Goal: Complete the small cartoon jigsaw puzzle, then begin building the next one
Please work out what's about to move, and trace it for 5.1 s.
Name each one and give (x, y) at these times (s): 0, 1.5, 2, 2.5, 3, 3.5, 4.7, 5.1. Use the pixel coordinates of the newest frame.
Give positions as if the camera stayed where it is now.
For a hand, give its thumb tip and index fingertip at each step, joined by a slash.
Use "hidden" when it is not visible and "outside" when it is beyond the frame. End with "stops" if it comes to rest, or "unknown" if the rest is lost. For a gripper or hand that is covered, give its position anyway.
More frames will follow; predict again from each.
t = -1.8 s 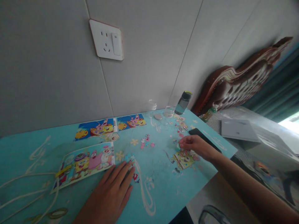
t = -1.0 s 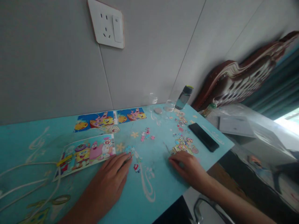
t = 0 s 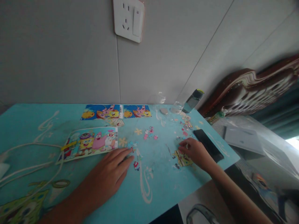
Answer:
pink and yellow puzzle piece: hidden hidden (169, 138) (161, 135) stops
cream and teal puzzle piece: hidden hidden hidden hidden hidden hidden (169, 160) (141, 152)
right hand: (180, 146)/(180, 146) (182, 153)/(180, 152) (172, 140)/(170, 141) (181, 144)/(178, 142) (184, 158)/(181, 152) (181, 156)/(180, 155) (173, 165)/(169, 165) (146, 154)/(141, 153)

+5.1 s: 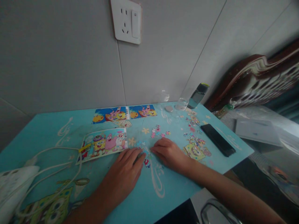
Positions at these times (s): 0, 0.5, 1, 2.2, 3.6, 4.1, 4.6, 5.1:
navy and white puzzle piece: hidden hidden (195, 141) (154, 156) stops
right hand: (155, 151)/(150, 151) (201, 143)/(197, 141) (199, 145)/(194, 141) (165, 148)/(162, 145) (181, 130)/(179, 130) (181, 130)/(179, 129) (187, 129)/(184, 129) (182, 128)/(183, 129)

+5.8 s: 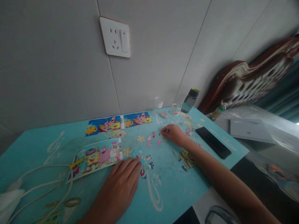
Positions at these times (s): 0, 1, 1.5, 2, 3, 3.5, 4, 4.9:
right hand: (164, 133)/(162, 132) (165, 139)/(160, 137) (184, 119)/(185, 120) (169, 132)/(170, 135) (179, 122)/(179, 124) (167, 127)/(168, 129) (188, 123)/(188, 123) (180, 126)/(180, 128)

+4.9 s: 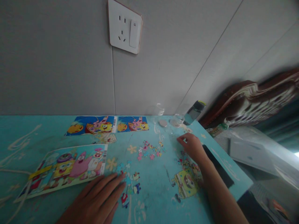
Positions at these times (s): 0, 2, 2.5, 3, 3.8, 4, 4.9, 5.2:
right hand: (178, 140)/(179, 141) (177, 143)/(176, 145) (196, 141)/(194, 140) (188, 145)/(189, 146) (178, 146)/(175, 140) (177, 146)/(174, 139) (179, 147)/(177, 148) (177, 146)/(175, 148)

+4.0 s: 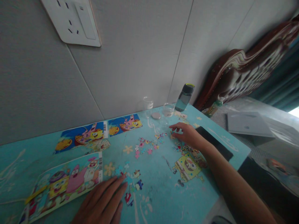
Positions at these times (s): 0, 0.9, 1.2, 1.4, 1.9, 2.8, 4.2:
multicolored striped puzzle piece: hidden (173, 135) (171, 136) (159, 156) (145, 190) stops
right hand: (173, 135)/(169, 129) (175, 135)/(174, 137) (173, 134)/(172, 137) (162, 155)/(161, 156) (150, 167)/(149, 164) (180, 136)/(170, 133) (173, 142)/(171, 140)

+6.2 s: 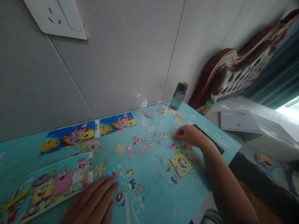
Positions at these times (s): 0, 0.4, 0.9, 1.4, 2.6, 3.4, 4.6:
small pale pink puzzle piece: hidden hidden hidden hidden (176, 124) (139, 171) (137, 192)
right hand: (175, 137)/(179, 137) (174, 139)/(176, 139) (172, 126)/(168, 126) (188, 133)/(185, 135) (178, 129)/(176, 125) (140, 173)/(142, 177) (132, 168)/(127, 154)

